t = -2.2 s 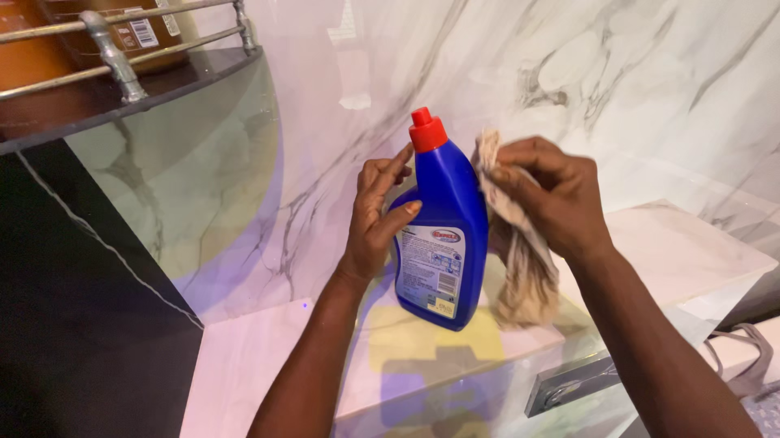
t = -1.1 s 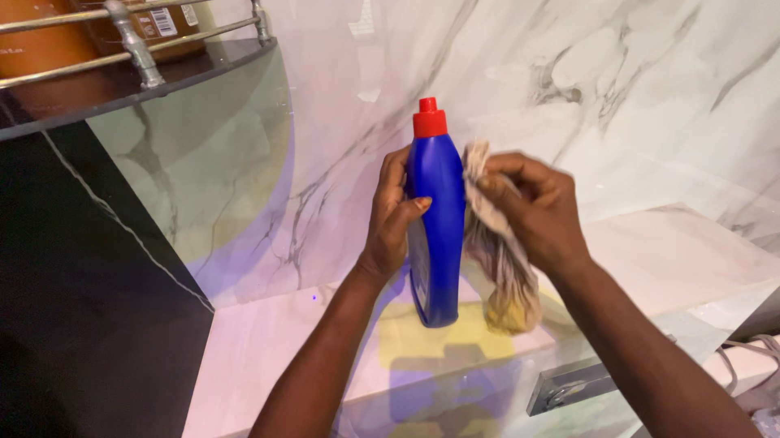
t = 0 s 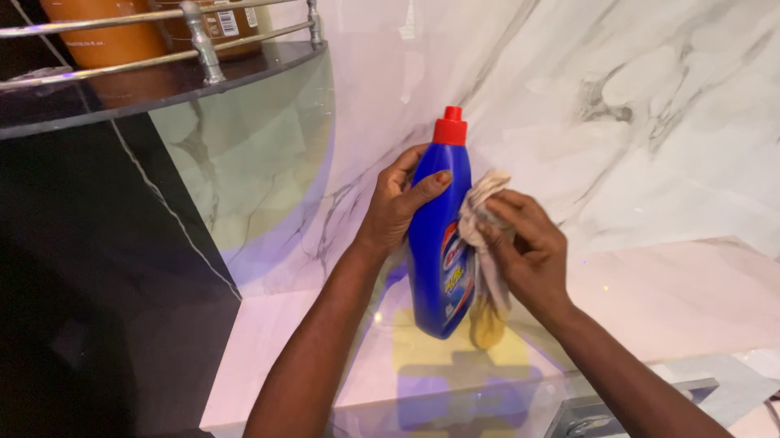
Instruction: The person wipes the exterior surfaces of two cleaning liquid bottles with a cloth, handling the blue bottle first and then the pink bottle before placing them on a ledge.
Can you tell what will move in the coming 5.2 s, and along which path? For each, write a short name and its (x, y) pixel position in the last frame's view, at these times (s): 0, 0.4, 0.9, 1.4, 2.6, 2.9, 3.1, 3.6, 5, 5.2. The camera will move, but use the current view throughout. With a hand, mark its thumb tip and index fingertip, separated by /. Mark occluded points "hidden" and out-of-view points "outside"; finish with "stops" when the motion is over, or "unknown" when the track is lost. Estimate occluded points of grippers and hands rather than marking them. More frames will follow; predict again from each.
blue cleaner bottle with red cap: (440, 231) (440, 222) (460, 213) (564, 208) (591, 213) (594, 209) (591, 208) stops
beige cloth: (485, 243) (471, 206) (474, 228) (575, 228) (628, 227) (598, 239) (610, 228) (582, 257) (586, 247) (597, 228)
left hand: (446, 175)/(447, 151) (431, 179)/(438, 142) (444, 172)/(463, 156) (563, 163)/(581, 153) (581, 184)/(609, 191) (574, 181)/(603, 195) (574, 182)/(602, 199) (574, 183)/(603, 189) (577, 187)/(598, 181) (575, 184)/(598, 179)
right hand: (484, 229)/(486, 203) (463, 213)/(475, 188) (466, 258)/(459, 238) (564, 245)/(564, 229) (626, 230)/(633, 216) (578, 256)/(580, 232) (595, 245)/(596, 220) (574, 286)/(567, 263) (564, 269)/(572, 256) (582, 237)/(593, 227)

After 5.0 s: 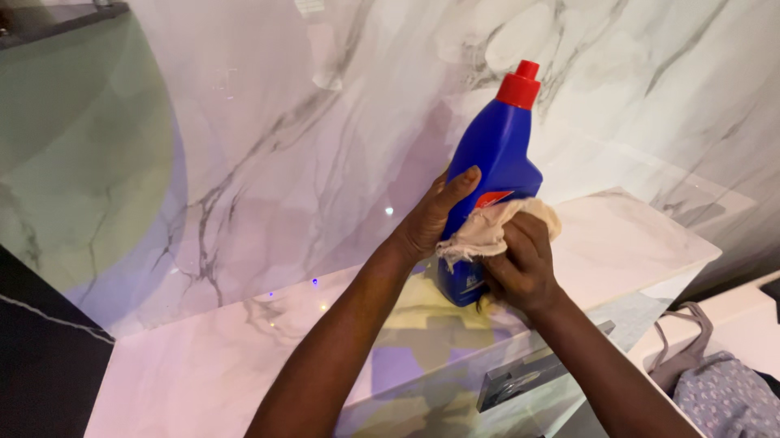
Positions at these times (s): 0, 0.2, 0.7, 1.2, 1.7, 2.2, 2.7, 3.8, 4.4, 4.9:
blue cleaner bottle with red cap: (491, 189) (489, 188) (483, 187) (484, 186) (490, 186) (469, 186) (455, 186) (463, 189) (470, 190) (471, 193)
beige cloth: (494, 231) (502, 211) (510, 222) (490, 213) (492, 257) (500, 207) (485, 263) (500, 278) (478, 286) (496, 280)
left hand: (476, 171)/(499, 161) (473, 168)/(499, 158) (464, 159)/(494, 147) (462, 162)/(501, 167) (469, 203)/(493, 180) (458, 197)/(470, 179) (433, 194)/(458, 180) (443, 200)/(462, 181) (453, 206)/(467, 185) (454, 204)/(469, 184)
right hand: (476, 255)/(480, 243) (489, 220)/(497, 211) (509, 244)/(503, 221) (484, 227)/(481, 212) (484, 298)/(477, 275) (505, 226)/(500, 211) (493, 307)/(481, 286) (507, 319)/(501, 301) (477, 339)/(464, 323) (512, 315)/(505, 293)

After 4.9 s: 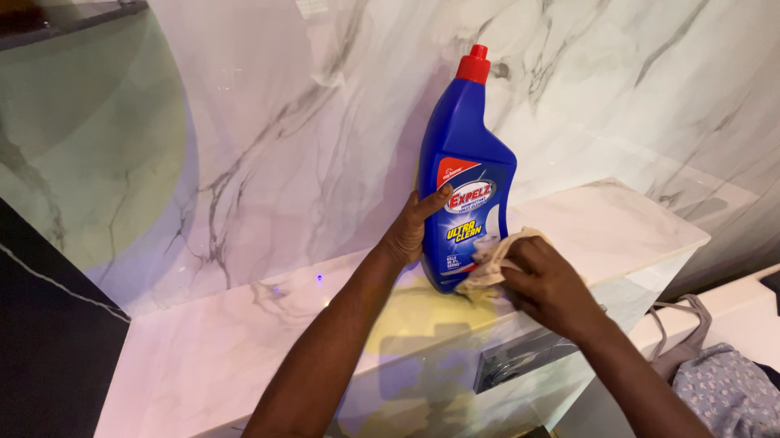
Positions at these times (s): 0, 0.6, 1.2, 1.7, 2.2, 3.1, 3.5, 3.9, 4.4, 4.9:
blue cleaner bottle with red cap: (466, 180) (471, 186) (469, 187) (475, 182) (480, 185) (475, 193) (475, 196) (470, 196) (467, 200) (467, 202)
beige cloth: (491, 262) (485, 186) (483, 184) (474, 185) (520, 196) (516, 166) (525, 147) (508, 164) (522, 195) (500, 184)
left hand: (450, 188)/(465, 172) (434, 194)/(481, 187) (469, 219)/(476, 192) (476, 222)/(479, 187) (475, 212)/(484, 189) (457, 195)/(448, 142) (458, 198)/(452, 146) (453, 198)/(450, 146) (445, 183)/(460, 171) (446, 185)/(463, 176)
right hand: (507, 294)/(500, 273) (498, 214)/(478, 178) (493, 212)/(476, 173) (484, 218)/(470, 186) (532, 197)/(525, 174) (509, 164)/(510, 136) (516, 129)/(529, 99) (502, 161)/(504, 135) (522, 177)/(516, 158) (503, 177)/(502, 152)

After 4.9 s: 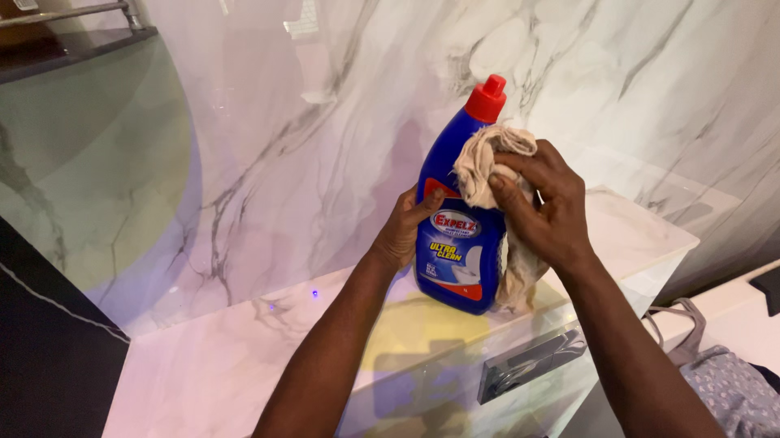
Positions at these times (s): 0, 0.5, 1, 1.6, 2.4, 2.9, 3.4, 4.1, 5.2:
blue cleaner bottle with red cap: (461, 208) (454, 204) (439, 193) (449, 198) (443, 190) (451, 191) (449, 195) (467, 192) (462, 191)
beige cloth: (494, 189) (495, 227) (481, 257) (490, 245) (478, 256) (484, 249) (480, 266) (489, 257) (470, 227)
left hand: (440, 191)/(456, 183) (430, 186)/(449, 181) (408, 174)/(426, 170) (424, 180)/(440, 176) (413, 173)/(427, 171) (427, 177)/(437, 175) (420, 177)/(432, 176) (436, 183)/(431, 163) (440, 194)/(460, 179)
right hand: (496, 182)/(494, 158) (510, 174)/(496, 150) (471, 239)/(476, 202) (508, 194)/(484, 167) (473, 241)/(456, 233) (504, 196)/(479, 173) (474, 256)/(468, 280) (465, 276)/(480, 295) (448, 258)/(437, 223)

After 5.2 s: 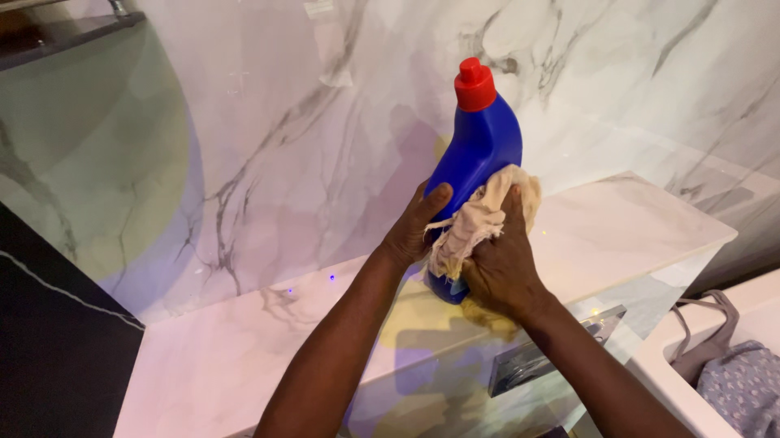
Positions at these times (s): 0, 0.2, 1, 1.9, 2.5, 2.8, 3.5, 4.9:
blue cleaner bottle with red cap: (473, 183) (465, 183) (455, 185) (445, 189) (436, 182) (439, 179) (440, 192) (461, 198)
beige cloth: (481, 221) (480, 197) (470, 211) (433, 173) (420, 242) (429, 219) (464, 138) (480, 118)
left hand: (448, 186)/(472, 169) (444, 182)/(472, 175) (420, 170)/(450, 162) (397, 162)/(424, 156) (398, 170)/(428, 159) (403, 167)/(432, 164) (410, 168)/(447, 164) (433, 186)/(462, 173)
right hand: (457, 254)/(446, 216) (456, 228)/(455, 178) (454, 253)/(450, 215) (417, 225)/(416, 175) (424, 298)/(417, 276) (430, 273)/(441, 247) (461, 116)/(463, 91) (455, 93)/(445, 78)

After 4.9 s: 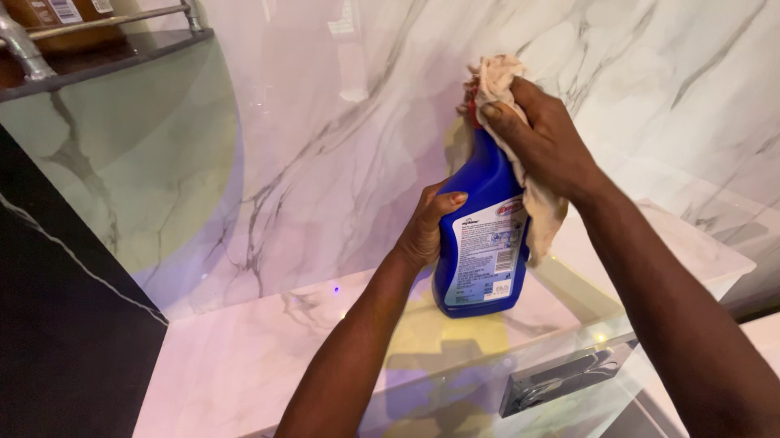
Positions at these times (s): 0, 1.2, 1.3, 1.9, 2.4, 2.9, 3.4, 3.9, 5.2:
blue cleaner bottle with red cap: (485, 209) (492, 214) (493, 214) (485, 211) (491, 214) (492, 213) (474, 201) (498, 192) (473, 159)
beige cloth: (509, 134) (496, 119) (495, 116) (482, 106) (498, 114) (534, 148) (517, 222) (535, 226) (501, 284)
left hand: (460, 195)/(486, 186) (468, 198)/(491, 184) (470, 200)/(492, 187) (463, 190)/(489, 177) (467, 198)/(490, 184) (464, 193)/(490, 177) (455, 175)/(460, 174) (495, 202)/(483, 187) (463, 173)/(446, 154)
right hand: (489, 110)/(477, 97) (480, 134)/(472, 105) (483, 135)/(464, 101) (467, 120)/(496, 65) (484, 136)/(473, 88) (516, 133)/(502, 108) (497, 197)/(510, 179) (524, 196)/(532, 188) (561, 219)/(511, 193)

